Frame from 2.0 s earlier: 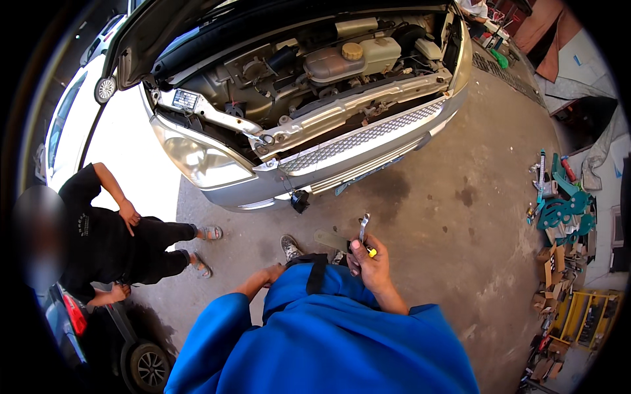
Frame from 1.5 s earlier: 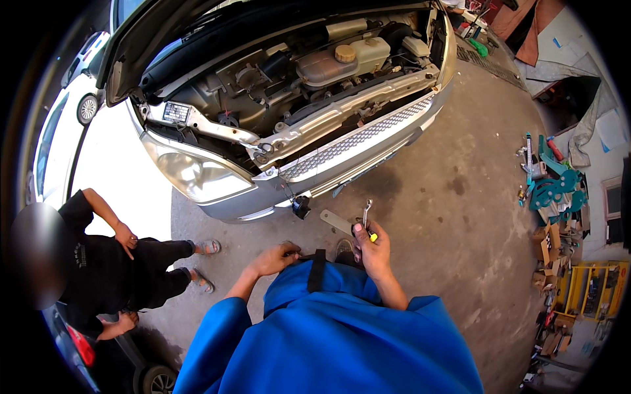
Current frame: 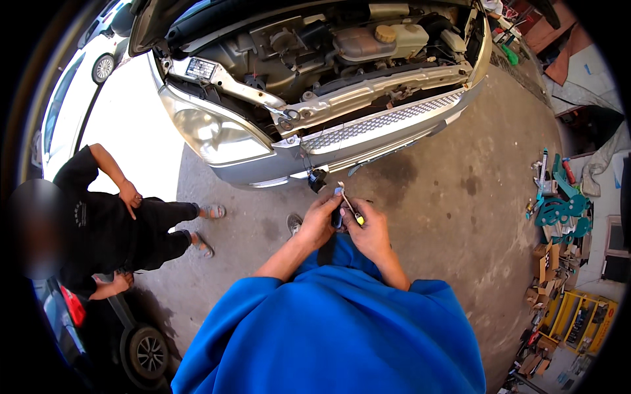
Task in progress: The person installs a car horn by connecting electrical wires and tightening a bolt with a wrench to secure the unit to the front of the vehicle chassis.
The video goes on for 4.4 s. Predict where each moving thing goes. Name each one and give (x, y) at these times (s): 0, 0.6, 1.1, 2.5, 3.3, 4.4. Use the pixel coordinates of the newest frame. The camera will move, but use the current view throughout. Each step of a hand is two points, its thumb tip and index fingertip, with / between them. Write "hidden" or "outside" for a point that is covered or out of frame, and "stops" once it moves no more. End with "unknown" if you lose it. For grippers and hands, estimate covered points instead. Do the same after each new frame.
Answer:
silver wrench: (347, 201) (329, 197) (350, 196) (353, 192) (337, 191) (300, 139)
small yellow-handled tool: (360, 220) (338, 213) (359, 214) (356, 204) (342, 202) (302, 154)
flat black metal bracket: (336, 215) (324, 204) (339, 193) (280, 77) hidden (322, 80)
black-handled scissors: (288, 117) (288, 117) (288, 117) (288, 117) (288, 117) (302, 129)
left hand: (337, 194)/(347, 199) (326, 189)/(333, 190) (335, 181)/(347, 182) (300, 96)/(296, 92) (302, 103)/(301, 99) (321, 70)/(315, 68)
right hand: (344, 210)/(346, 203) (331, 209)/(334, 197) (348, 205)/(352, 196) (349, 192)/(348, 195) (331, 194)/(331, 198) (295, 142)/(300, 139)

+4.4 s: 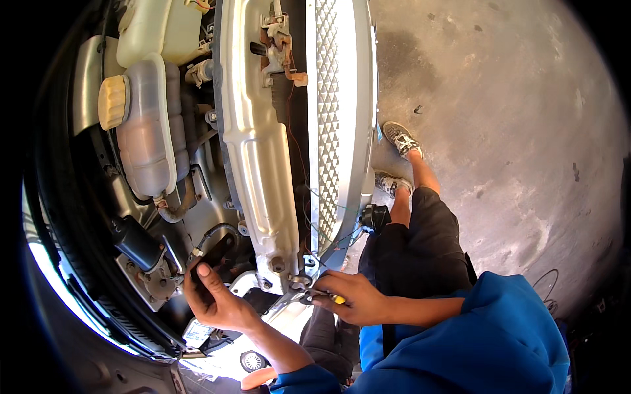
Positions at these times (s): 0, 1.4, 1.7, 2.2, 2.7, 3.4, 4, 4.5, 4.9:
black round car horn: (375, 218) (372, 207) (357, 176) (352, 162) (360, 180) (379, 223) (374, 208) (371, 221) (368, 225)
silver wrench: (314, 291) (440, 154) (429, 136) (427, 128) (427, 127) (447, 142) (445, 167) (437, 168) (437, 162)
small yellow-handled tool: (338, 299) (456, 168) (447, 153) (442, 141) (445, 141) (465, 148) (462, 172) (455, 174) (454, 169)
flat black metal bracket: (217, 251) (368, 247) (353, 239) (350, 216) (362, 233) (376, 257) (372, 234) (365, 248) (355, 256)
black-handled scissors: (301, 289) (424, 168) (417, 154) (406, 136) (411, 145) (424, 166) (428, 192) (419, 193) (417, 182)
left hand: (200, 267)/(196, 260) (346, 238)/(363, 232) (314, 225)/(326, 217) (311, 200)/(319, 192) (334, 215)/(338, 209) (370, 244)/(373, 242) (371, 221)/(370, 219) (365, 234)/(365, 232) (354, 242)/(353, 239)
right hand: (317, 303)/(315, 290) (436, 166)/(439, 170) (427, 149)/(430, 155) (422, 139)/(425, 143) (424, 140)/(426, 145) (448, 154)/(454, 157) (447, 179)/(454, 180) (440, 180)/(445, 181) (438, 175)/(444, 178)

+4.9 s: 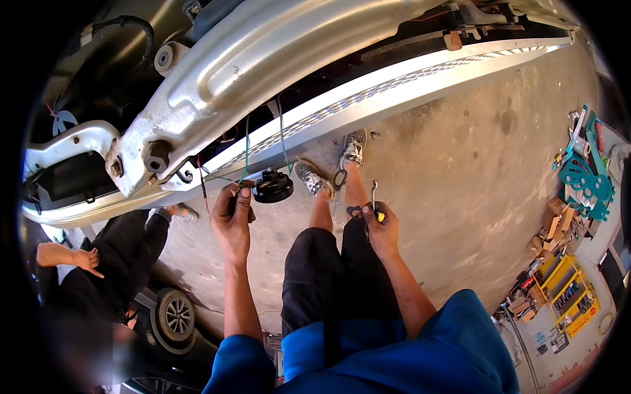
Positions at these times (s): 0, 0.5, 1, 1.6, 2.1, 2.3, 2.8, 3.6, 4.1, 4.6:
silver wrench: (374, 197) (385, 202) (373, 205) (376, 192) (383, 179) (376, 178) (347, 190) (397, 221) (396, 210) (388, 209)
small yellow-handled tool: (380, 216) (389, 223) (378, 225) (382, 209) (387, 189) (380, 189) (353, 200) (403, 230) (399, 221) (390, 220)
flat black metal bracket: (233, 205) (221, 206) (238, 200) (239, 237) (241, 220) (233, 198) (268, 234) (321, 230) hidden hidden
black-handled scissors: (344, 193) (355, 197) (344, 201) (360, 206) (366, 187) (358, 186) (344, 204) (374, 219) (373, 209) (368, 208)
left hand: (246, 190)/(245, 184) (235, 187)/(229, 180) (251, 184)/(240, 175) (208, 211)/(228, 201) (233, 189)/(232, 180) (246, 181)/(243, 176) (265, 220)/(268, 220) (330, 233)/(319, 232) (320, 225)/(314, 226) (317, 225)/(312, 228)
right hand: (365, 206)/(364, 212) (377, 211)/(375, 216) (365, 214)/(363, 218) (369, 200)/(368, 204) (378, 185)/(381, 187) (371, 185)/(375, 186) (347, 200)/(353, 198) (392, 224)/(393, 231) (391, 213)/(395, 216) (384, 212)/(389, 213)

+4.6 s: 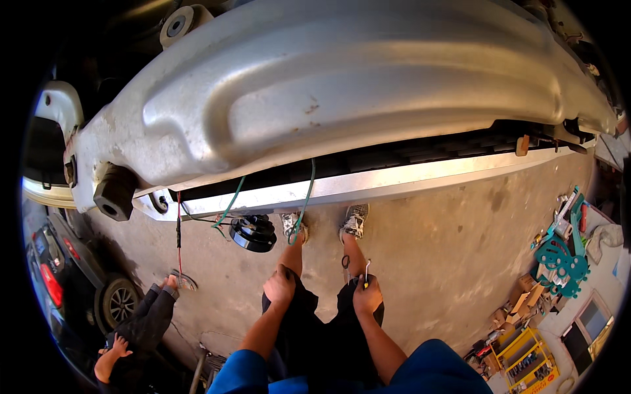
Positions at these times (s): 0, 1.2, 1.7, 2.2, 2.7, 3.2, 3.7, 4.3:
silver wrench: (367, 273) (358, 271) (356, 263) (332, 248) (332, 250) (342, 243) (345, 252) (349, 300)
small yellow-handled tool: (366, 285) (358, 283) (357, 273) (334, 258) (336, 260) (346, 253) (354, 265) (348, 321)
flat black metal bracket: hidden hidden hidden (311, 272) (312, 270) (305, 265) (322, 254) (308, 303)
black-handled scissors: (346, 268) (341, 268) (337, 265) (313, 254) (316, 259) (320, 254) (329, 264) (307, 306)
left hand: (288, 272)/(283, 273) (288, 275)/(283, 277) (291, 276)/(287, 277) (303, 250)/(315, 257) (315, 252)/(318, 253) (299, 238)/(306, 241) (327, 255)/(324, 248) (298, 323)/(299, 289)
right hand: (362, 276)/(367, 278) (354, 275)/(360, 276) (351, 268)/(358, 271) (324, 253)/(327, 257) (324, 255)/(328, 260) (335, 247)/(337, 250) (340, 261)/(345, 260) (337, 307)/(344, 308)

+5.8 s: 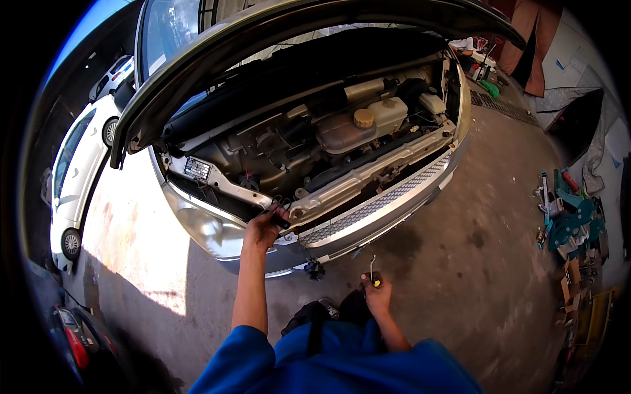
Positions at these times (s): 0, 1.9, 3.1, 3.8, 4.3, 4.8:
silver wrench: (372, 269) hidden (334, 236) (332, 269) stops
small yellow-handled tool: (377, 283) hidden (352, 219) (341, 124) (332, 123) (336, 118)
left hand: (271, 212)/(275, 204) (278, 319)/(277, 319) (314, 233)/(330, 235) (311, 262)/(322, 262) stops
right hand: (363, 275)/(365, 279) (348, 127)/(345, 123) (341, 225)/(340, 221) (332, 124)/(338, 120) stops

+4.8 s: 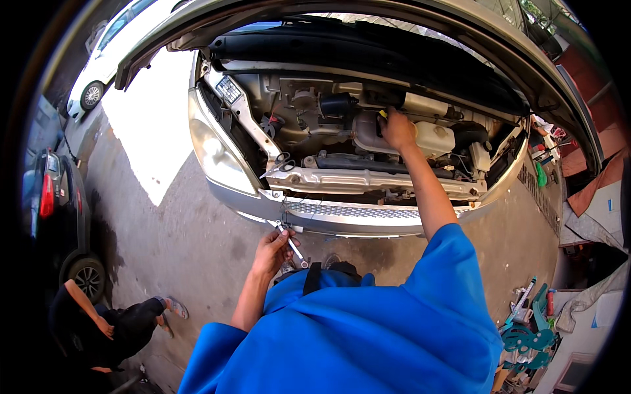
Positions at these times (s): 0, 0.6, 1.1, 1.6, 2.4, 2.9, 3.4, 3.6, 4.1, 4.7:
black round car horn: (281, 234) (281, 234) (281, 234) (286, 229) (299, 255) (295, 253) (302, 248) stops
silver wrench: (293, 246) (315, 232) (331, 234) (327, 252) (319, 252) (313, 243) (317, 268) (317, 269) (320, 266) (325, 269)
small yellow-handled tool: (384, 114) (331, 237) (347, 242) (342, 257) (333, 261) (318, 249) hidden hidden hidden hidden
left hand: (285, 230)/(292, 234) (314, 226)/(322, 234) (327, 240)/(330, 244) (297, 235)/(278, 228) (307, 243)/(306, 244) (293, 232)/(301, 240) (295, 233)/(300, 236) (297, 232)/(301, 236) (296, 231)/(300, 233) (290, 244)/(293, 241)
right hand: (380, 118)/(388, 114) (321, 240)/(321, 241) (335, 243)/(336, 245) (334, 261)/(334, 261) (320, 258)/(322, 261) (299, 252)/(314, 243) (302, 250)/(307, 253) (301, 252)/(306, 255) stops

